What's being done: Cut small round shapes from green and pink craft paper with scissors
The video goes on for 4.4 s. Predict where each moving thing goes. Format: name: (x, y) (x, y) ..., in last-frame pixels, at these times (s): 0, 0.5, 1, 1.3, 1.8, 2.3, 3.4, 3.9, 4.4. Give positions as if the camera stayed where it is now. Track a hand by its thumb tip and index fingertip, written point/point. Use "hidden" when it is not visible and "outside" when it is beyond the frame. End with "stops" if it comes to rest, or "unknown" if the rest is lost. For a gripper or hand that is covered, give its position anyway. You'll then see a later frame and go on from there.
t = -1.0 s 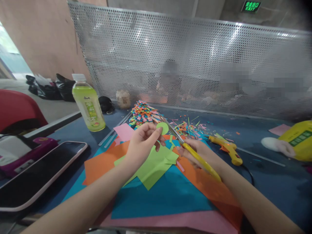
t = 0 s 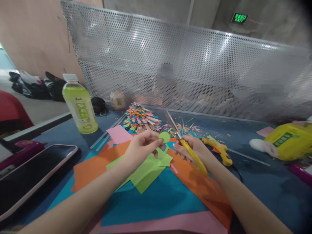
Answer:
scissors with yellow and red handles: (182, 140) (178, 145) (177, 146) (177, 146) (178, 146) (178, 146) (179, 147) (181, 142) (183, 138)
small green paper circle: (164, 136) (158, 132) (158, 133) (158, 132) (157, 132) (157, 132) (158, 133) (156, 132) (161, 133)
left hand: (167, 141)/(161, 140) (155, 132)/(155, 136) (156, 132)/(155, 136) (156, 132)/(155, 137) (156, 132)/(156, 135) (155, 130)/(155, 134) (156, 132)/(155, 134) (155, 131)/(155, 133) (159, 136)/(159, 134)
right hand: (169, 145)/(178, 149) (169, 151)/(180, 153) (169, 152)/(180, 156) (169, 151)/(181, 156) (167, 152)/(182, 156) (169, 151)/(183, 155) (169, 153)/(184, 157) (172, 146)/(186, 152) (173, 143)/(181, 144)

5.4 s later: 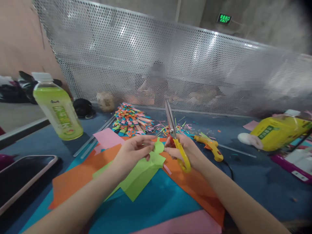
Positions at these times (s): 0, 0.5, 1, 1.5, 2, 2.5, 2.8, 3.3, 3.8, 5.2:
scissors with yellow and red handles: (175, 138) (168, 154) (169, 164) stops
small green paper circle: (159, 147) (150, 141) (161, 152) (163, 148) (165, 149) (166, 149) (164, 148) (165, 150) (165, 151) (161, 153)
left hand: (156, 145)/(156, 139) (152, 141)/(151, 139) (159, 149)/(160, 145) (162, 149)/(162, 145) (163, 152)/(162, 145) (162, 153)/(161, 148) (161, 151)/(160, 147) (164, 155)/(163, 147) (162, 156)/(163, 148) (165, 157)/(165, 147)
right hand: (165, 149)/(168, 147) (173, 161)/(175, 157) (163, 156)/(162, 153) (162, 151)/(164, 153) (165, 155)/(170, 155) (165, 153)/(171, 154) (166, 152)/(172, 153) (168, 153)/(170, 154) (168, 156)/(171, 157) (162, 156)/(165, 159)

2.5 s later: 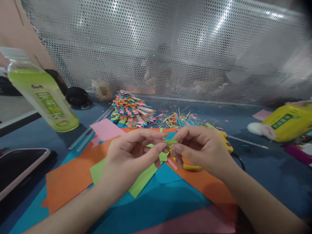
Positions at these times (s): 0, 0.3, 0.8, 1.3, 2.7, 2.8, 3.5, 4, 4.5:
scissors with yellow and red handles: (178, 161) (178, 161) (178, 161) (178, 161) (178, 161) (178, 161) (178, 161) (178, 161) (171, 151)
small green paper circle: (171, 142) (169, 140) (169, 142) (170, 144) (164, 146) (163, 148) (161, 143) (162, 137) (154, 132)
left hand: (166, 146)/(165, 140) (165, 144)/(164, 139) (168, 148)/(167, 138) (167, 150)/(168, 140) (169, 150)/(168, 138) (169, 155)/(169, 137) (163, 149)/(163, 134) (164, 140)/(160, 143) (158, 134)/(154, 133)
right hand: (170, 147)/(177, 148) (172, 145)/(179, 146) (173, 146)/(176, 147) (173, 149)/(178, 151) (165, 149)/(169, 152) (165, 152)/(169, 157) (166, 145)/(169, 148) (166, 139)/(169, 143) (176, 153)/(178, 147)

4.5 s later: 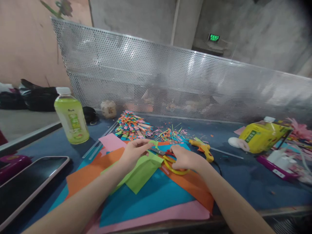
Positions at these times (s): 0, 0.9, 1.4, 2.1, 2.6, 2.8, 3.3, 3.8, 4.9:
scissors with yellow and red handles: (165, 158) (168, 151) (166, 154) (163, 159) (165, 151) (166, 148) (176, 142) (175, 144) (162, 157)
small green paper circle: (153, 143) (144, 137) (146, 137) (145, 138) (147, 139) (160, 153) (163, 157) (163, 157) (146, 139)
left hand: (156, 144)/(153, 144) (149, 140)/(144, 139) (149, 140)/(144, 143) (149, 141)/(145, 140) (150, 142)/(143, 146) (156, 156)/(158, 158) (159, 163)/(160, 170) (157, 162)/(165, 163) (150, 140)/(144, 147)
right hand: (170, 162)/(172, 157) (161, 160)/(167, 150) unknown

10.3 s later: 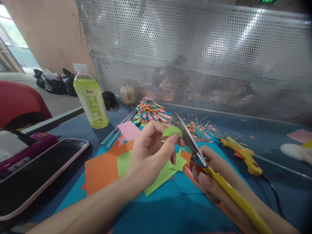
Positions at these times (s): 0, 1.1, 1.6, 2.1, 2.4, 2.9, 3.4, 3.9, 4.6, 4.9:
left hand: (178, 135)/(171, 138) (186, 138)/(169, 139) (187, 139)/(169, 142) (185, 138)/(170, 142) (185, 139)/(169, 142) (184, 138)/(169, 143) (185, 138)/(169, 141) (183, 138)/(171, 140) stops
right hand: (195, 170)/(204, 174) (195, 165)/(197, 168) (194, 167)/(196, 168) (194, 173)/(198, 171) (195, 170)/(196, 168) (195, 166)/(196, 168) (193, 166)/(200, 172) stops

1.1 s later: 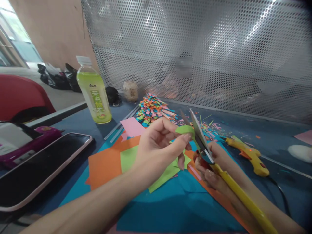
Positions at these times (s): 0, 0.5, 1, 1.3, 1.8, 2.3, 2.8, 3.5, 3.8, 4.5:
right hand: (204, 163)/(204, 166) (202, 165)/(203, 166) (203, 171)/(205, 170) (203, 169)/(202, 166) (203, 165)/(203, 166) (201, 164)/(207, 171) (203, 165)/(208, 169) (201, 166)/(208, 170) (205, 166)/(208, 171) (200, 168)/(205, 170)

